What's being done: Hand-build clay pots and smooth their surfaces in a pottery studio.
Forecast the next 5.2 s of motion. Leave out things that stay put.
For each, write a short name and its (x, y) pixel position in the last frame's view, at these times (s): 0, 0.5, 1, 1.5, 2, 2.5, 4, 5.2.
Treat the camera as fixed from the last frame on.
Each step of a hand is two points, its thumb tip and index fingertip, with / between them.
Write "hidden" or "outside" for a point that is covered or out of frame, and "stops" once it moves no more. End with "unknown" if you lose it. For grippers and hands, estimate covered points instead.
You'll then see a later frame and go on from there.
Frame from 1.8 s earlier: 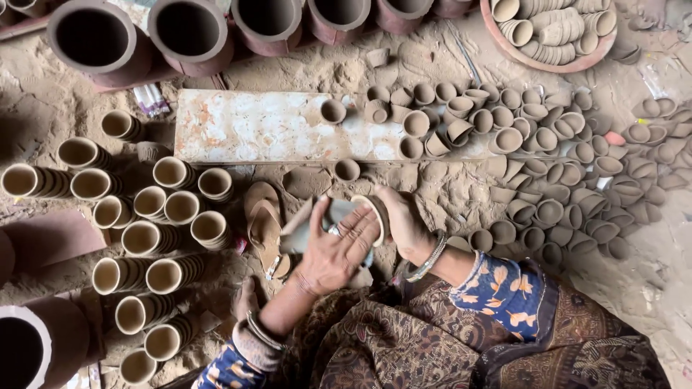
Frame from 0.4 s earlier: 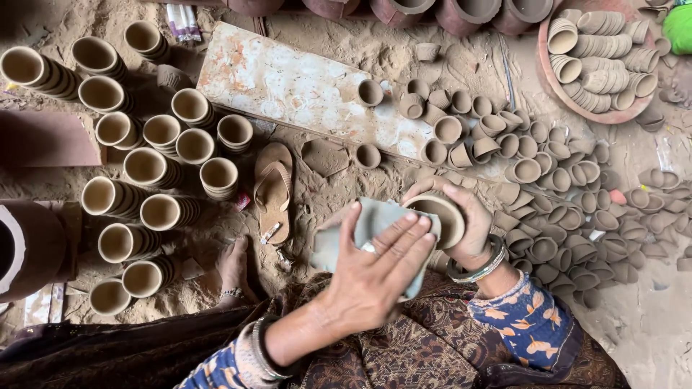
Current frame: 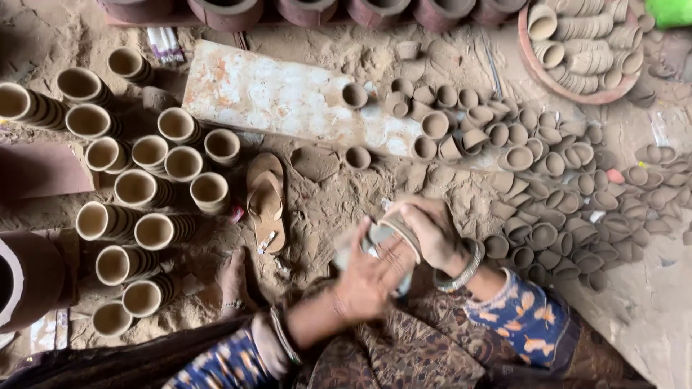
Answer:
small ribbed clay cup: (402, 233) (414, 211) (412, 210) (418, 221) (418, 208) (409, 219) (380, 205) (365, 227)
grey-green sandpaper sheet: (370, 254) (389, 232) (389, 242) (391, 242) (397, 237) (387, 245) (368, 252) (363, 225)
left hand: (399, 272)/(410, 235) (410, 256)/(415, 220) (413, 248)/(408, 210) (405, 257)/(414, 231) (417, 241)/(420, 207) (376, 229)/(405, 211) (339, 201)/(365, 195) (332, 195)/(362, 194)
right hand: (409, 206)/(393, 219) (430, 194)/(406, 183) (412, 193)/(399, 191) (422, 193)/(407, 201) (419, 190)/(405, 188) (411, 194)/(408, 211) (382, 214)/(389, 168) (386, 235)/(380, 205)

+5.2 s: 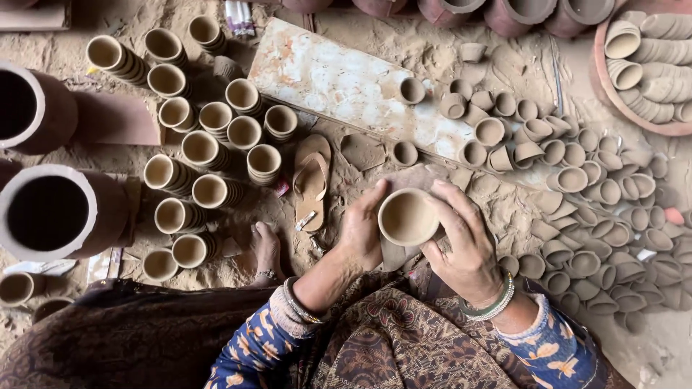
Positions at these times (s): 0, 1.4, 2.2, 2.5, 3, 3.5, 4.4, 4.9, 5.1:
small ribbed clay cup: (409, 217) (440, 187) (440, 196) (428, 210) (446, 191) (442, 196) (454, 200) (453, 205) (442, 205)
grey-green sandpaper sheet: (404, 216) (392, 201) (385, 207) (380, 209) (412, 226) (371, 168) (394, 208) (398, 222) (398, 207)
left hand: (380, 179)/(410, 185) (372, 177)/(400, 163) (421, 229)/(413, 178) (407, 203)/(391, 157) (422, 231)/(401, 177) (361, 172)/(368, 134) (439, 220)/(433, 183) (438, 227)/(431, 190) (425, 202)/(425, 171)
right hand: (427, 231)/(432, 198) (456, 200)/(442, 184) (435, 219)/(429, 193) (427, 228)/(425, 225) (439, 214)/(436, 207) (452, 219)/(443, 197) (457, 212)/(448, 189) (453, 210)/(443, 191) (450, 214)/(439, 196)

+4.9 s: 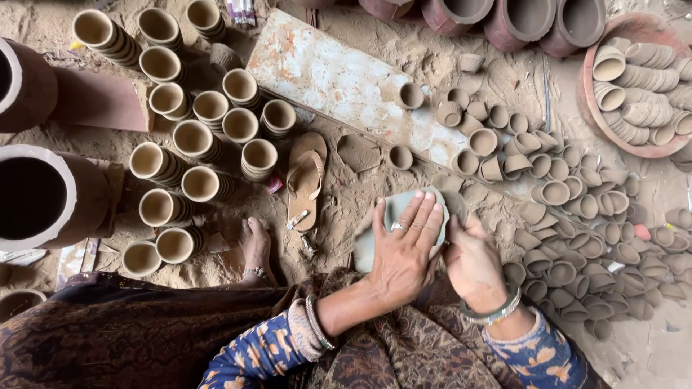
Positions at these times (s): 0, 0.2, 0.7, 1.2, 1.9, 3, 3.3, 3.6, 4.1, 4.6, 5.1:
grey-green sandpaper sheet: (398, 225) (399, 210) (390, 213) (395, 214) (370, 174) (401, 214) (404, 209) (414, 201) (413, 197) (393, 192) (393, 191)
left hand: (438, 232)/(433, 194) (426, 206)/(427, 174) (419, 229)/(428, 183) (438, 239)/(442, 195) (379, 172)/(383, 139) (437, 232)/(442, 194) (435, 228)/(440, 187) (418, 204)/(429, 180) (407, 193)/(432, 180) (385, 181)/(405, 166) (404, 200)/(412, 168)
right hand: (451, 215)/(442, 195) (449, 218)/(438, 199) (461, 217)/(448, 195) (461, 216)/(449, 196) (459, 222)/(446, 202) (444, 229)/(441, 213) (445, 234)/(441, 224) (448, 234)/(446, 219) (442, 237)/(440, 217) (462, 222)/(453, 202) (481, 207)/(458, 195)

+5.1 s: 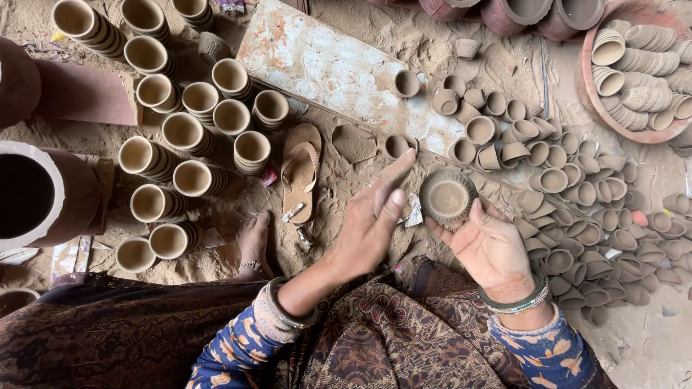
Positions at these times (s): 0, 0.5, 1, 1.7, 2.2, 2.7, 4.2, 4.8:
small ribbed clay cup: (448, 196) (459, 191) (455, 192) (446, 196) (451, 197) hidden (176, 86) (189, 101)
grey-green sandpaper sheet: (389, 184) (407, 212) (416, 198) (393, 180) (391, 174) (392, 203) (327, 215) (327, 215)
left hand: (400, 194)/(408, 160) (447, 243)/(456, 198) (429, 226)/(441, 187) (384, 174)/(404, 155) (386, 178)/(401, 151) (439, 226)/(438, 178) (194, 104)/(186, 98) (205, 110)/(200, 98)
right hand: (479, 198)/(456, 187) (475, 202)/(458, 183) (461, 206)/(450, 193) (443, 225)/(442, 203) (472, 211)/(456, 187) (439, 230)/(430, 206) (438, 216)/(445, 185) (432, 212)/(435, 186)

